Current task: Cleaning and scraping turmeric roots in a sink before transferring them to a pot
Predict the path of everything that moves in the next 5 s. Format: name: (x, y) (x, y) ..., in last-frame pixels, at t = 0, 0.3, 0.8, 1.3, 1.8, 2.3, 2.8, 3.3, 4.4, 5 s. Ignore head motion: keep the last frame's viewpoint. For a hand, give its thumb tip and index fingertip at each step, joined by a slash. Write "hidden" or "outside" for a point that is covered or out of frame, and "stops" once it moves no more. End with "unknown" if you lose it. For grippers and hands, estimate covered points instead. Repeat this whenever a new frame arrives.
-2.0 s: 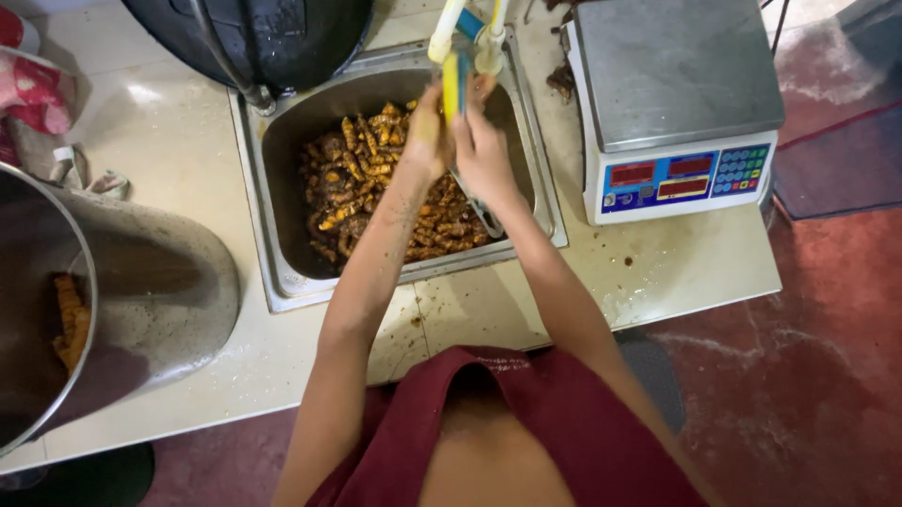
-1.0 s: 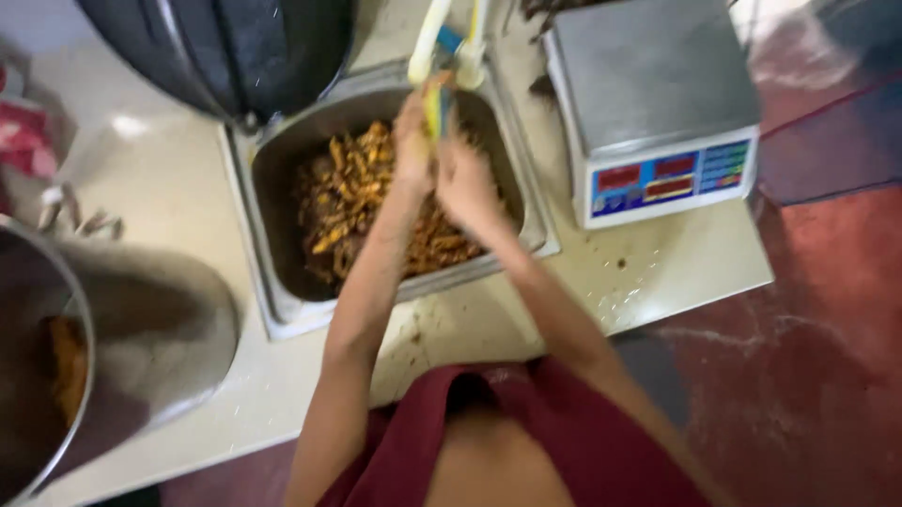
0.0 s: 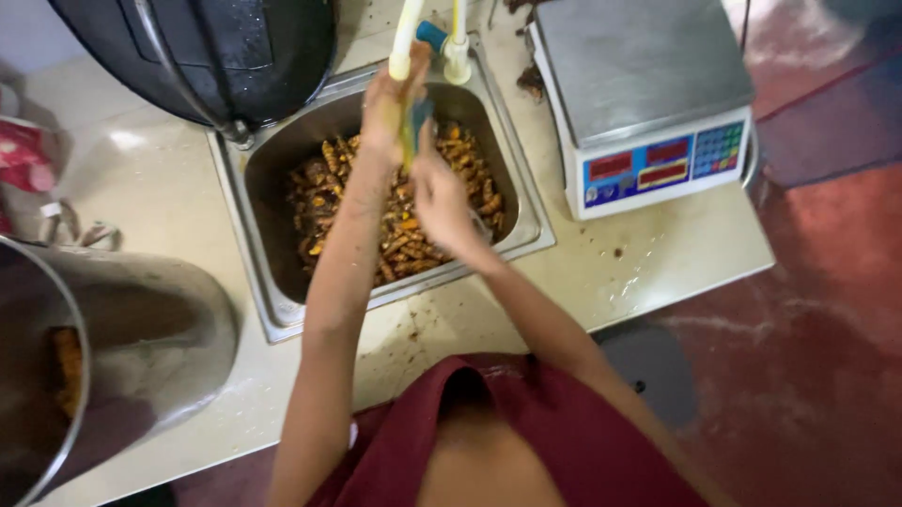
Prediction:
teal scrub brush with yellow bristles: (417, 141) (410, 157) (401, 151) (422, 109) (458, 102) (446, 140) (443, 145) (426, 142) (471, 150) (433, 110)
short turmeric root: hidden hidden hidden hidden (403, 115) (397, 109) (404, 108) hidden (417, 114) (419, 100)
left hand: (425, 74)/(437, 61) (403, 83)/(433, 83) (408, 92)/(410, 86) (402, 92)/(415, 95) (389, 88)/(424, 68) (395, 96)/(404, 74) (409, 90)/(417, 71) (414, 93)/(417, 92) (417, 94)/(412, 85) (415, 84)/(432, 67)
right hand: (426, 172)/(415, 176) (419, 170)/(412, 150) (409, 169)/(415, 152) (415, 121)/(415, 103) (460, 111)/(460, 82) (450, 153)/(456, 115) (446, 161)/(453, 123) (427, 159)/(426, 130) (470, 158)/(481, 126) (433, 126)/(435, 94)

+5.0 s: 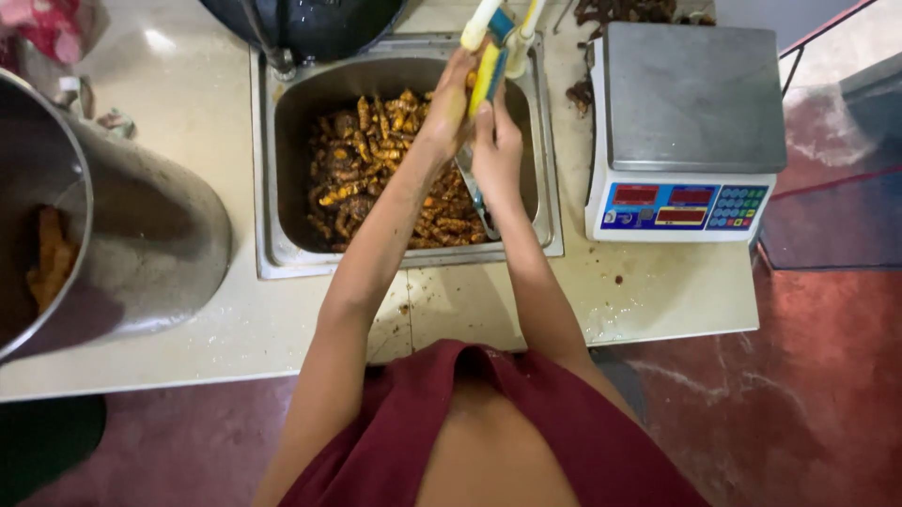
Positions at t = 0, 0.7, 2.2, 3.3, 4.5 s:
teal scrub brush with yellow bristles: (486, 92) (500, 105) (466, 133) (480, 153) (494, 183)
short turmeric root: (472, 79) (468, 85) (467, 84) (484, 113) hidden
left hand: (473, 61)/(493, 50) (465, 81)/(488, 71) (460, 83)/(472, 80) (480, 100)/(487, 114) unknown
right hand: (483, 107)/(491, 75) (501, 113)/(509, 83) (471, 125)/(460, 136) (488, 128)/(480, 151) (485, 186)/(497, 170)

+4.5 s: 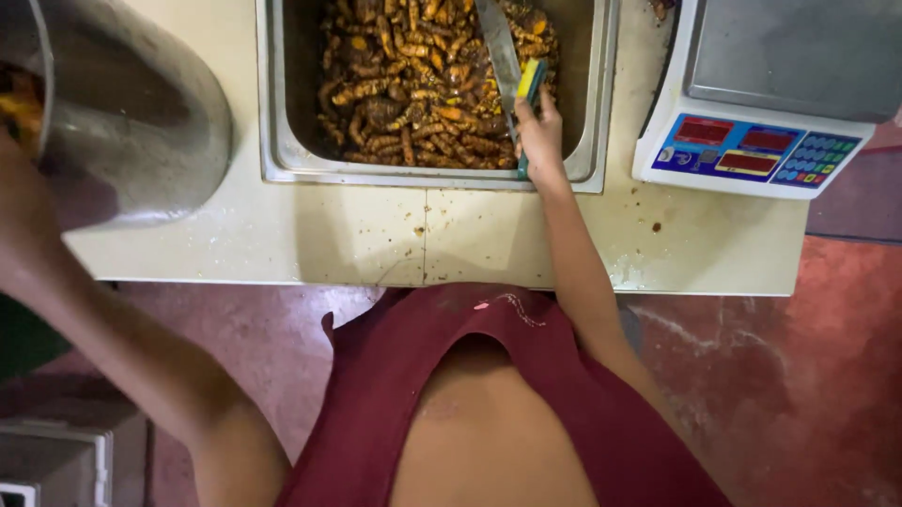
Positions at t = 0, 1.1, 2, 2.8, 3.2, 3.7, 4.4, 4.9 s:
teal scrub brush with yellow bristles: (530, 96) (543, 91) (548, 86) outside (500, 20) (572, 28) (489, 126) (489, 126)
large steel knife: (500, 59) (500, 59) (500, 59) (500, 59) (500, 59) (500, 59) (511, 68) (528, 7)
right hand: (520, 98)/(536, 80) (533, 94)/(558, 78) (536, 91)/(560, 71) (520, 31)/outside (502, 47)/(496, 27) (547, 60)/(590, 19) (512, 118)/(522, 116) (536, 75)/(549, 45)

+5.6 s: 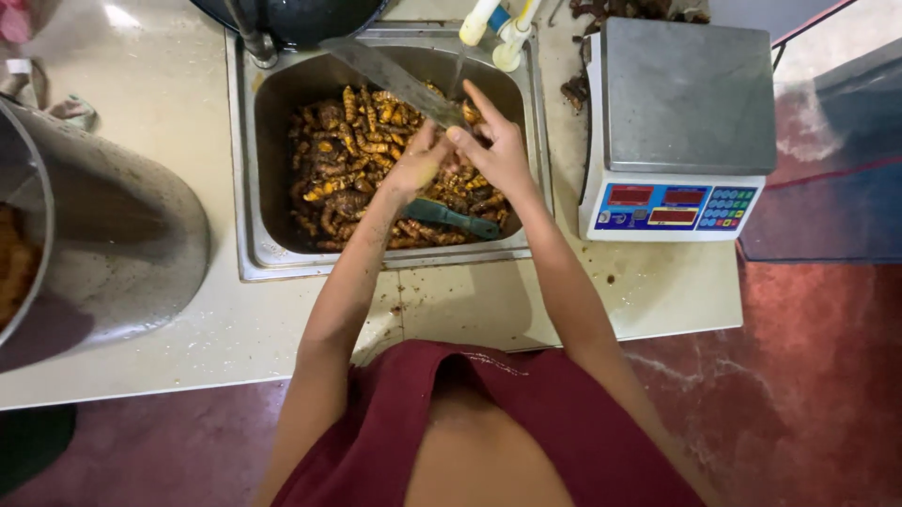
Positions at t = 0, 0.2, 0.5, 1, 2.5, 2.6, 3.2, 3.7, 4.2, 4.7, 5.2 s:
teal scrub brush with yellow bristles: (448, 217) (448, 217) (448, 217) (448, 217) (448, 217) (448, 217) (448, 217) (448, 217) (426, 211) (495, 128) (469, 171)
large steel knife: (416, 93) (398, 105) (395, 97) (400, 96) (417, 87) (419, 85) (433, 94) (482, 132) (478, 163) stops
long ridged turmeric root: (468, 111) (465, 110) (460, 108) (453, 104) (454, 116) (453, 115) (462, 133) (449, 126) (446, 75) (447, 89) (454, 104)
left hand: (458, 129)/(458, 131) (446, 129)/(454, 128) (438, 113)/(451, 119) (446, 119)/(460, 120) (458, 145)/(455, 116) (457, 144)/(454, 117) (455, 142)/(457, 163) (452, 112)/(450, 108) (449, 44)/(469, 48) (448, 51)/(455, 59) (445, 79)/(450, 92)
right hand: (451, 130)/(468, 79) (439, 139)/(466, 76) (445, 135)/(459, 77) (448, 138)/(454, 79) (456, 147)/(455, 96) (456, 142)/(454, 88) (457, 141)/(459, 104) (467, 158)/(486, 152) (437, 229)/(436, 193) (495, 131)/(511, 108) (473, 167)/(469, 144)

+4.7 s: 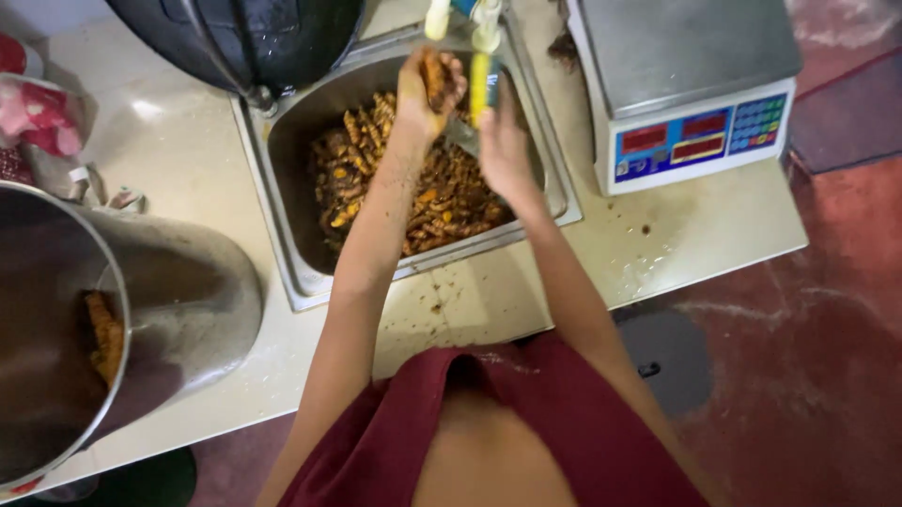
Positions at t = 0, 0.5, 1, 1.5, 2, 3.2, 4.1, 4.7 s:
teal scrub brush with yellow bristles: (486, 101) (472, 150) (441, 204) stops
large steel knife: (464, 137) (464, 137) (465, 143) (471, 126) (410, 131) (403, 147) (408, 130) (412, 137)
long ridged turmeric root: (435, 79) (446, 91) (450, 87) (429, 115) hidden hidden (458, 115) hidden
left hand: (427, 42)/(435, 47) (431, 69)/(439, 80) (434, 87)/(424, 83) (432, 130)/(428, 107) (446, 121)/(440, 111) (433, 139)/(392, 98) (455, 124)/(446, 105) (444, 125)/(444, 114)
right hand: (486, 105)/(498, 78) (472, 145)/(466, 124) (479, 171)/(486, 163) (494, 153)/(499, 137) (461, 139)/(469, 78) (441, 159)/(440, 108) (452, 158)/(455, 93) (454, 157)/(453, 97)

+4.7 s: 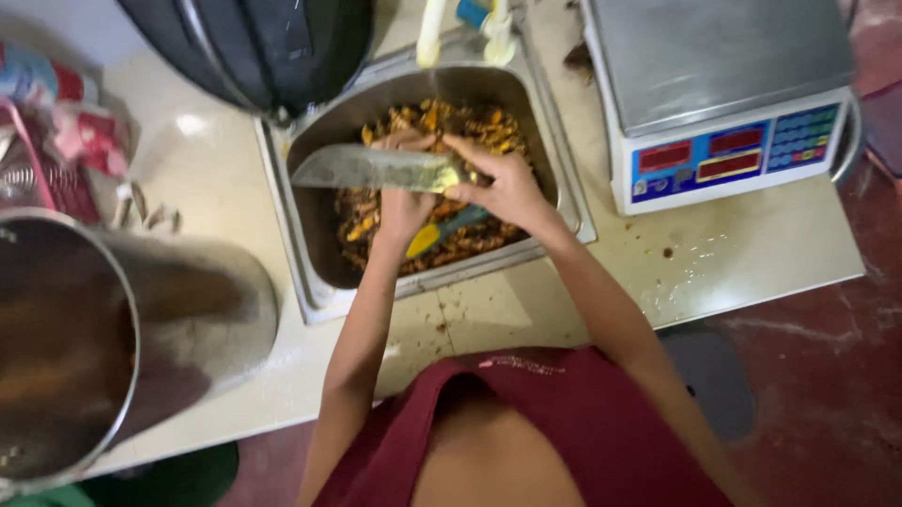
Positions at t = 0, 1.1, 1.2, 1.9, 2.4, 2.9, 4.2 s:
teal scrub brush with yellow bristles: (445, 228) (433, 232) (429, 228) (435, 99) (445, 60) (452, 62) (480, 138)
large steel knife: (397, 170) (478, 189) stops
long ridged turmeric root: hidden (439, 108) (447, 97) (451, 114) (453, 124) (429, 94) (428, 98)
left hand: (432, 156)/(430, 147) (437, 66)/(445, 80) (445, 55)/(456, 65) (421, 49)/(435, 48) (445, 94)/(452, 84) (416, 66)/(435, 41) (417, 69)/(426, 47)
right hand: (441, 189)/(439, 129) (453, 231)/(440, 206) (448, 223)/(441, 214) (440, 144)/(441, 125) (435, 131)/(429, 136) (468, 87)/(472, 48) (483, 133)/(475, 117)

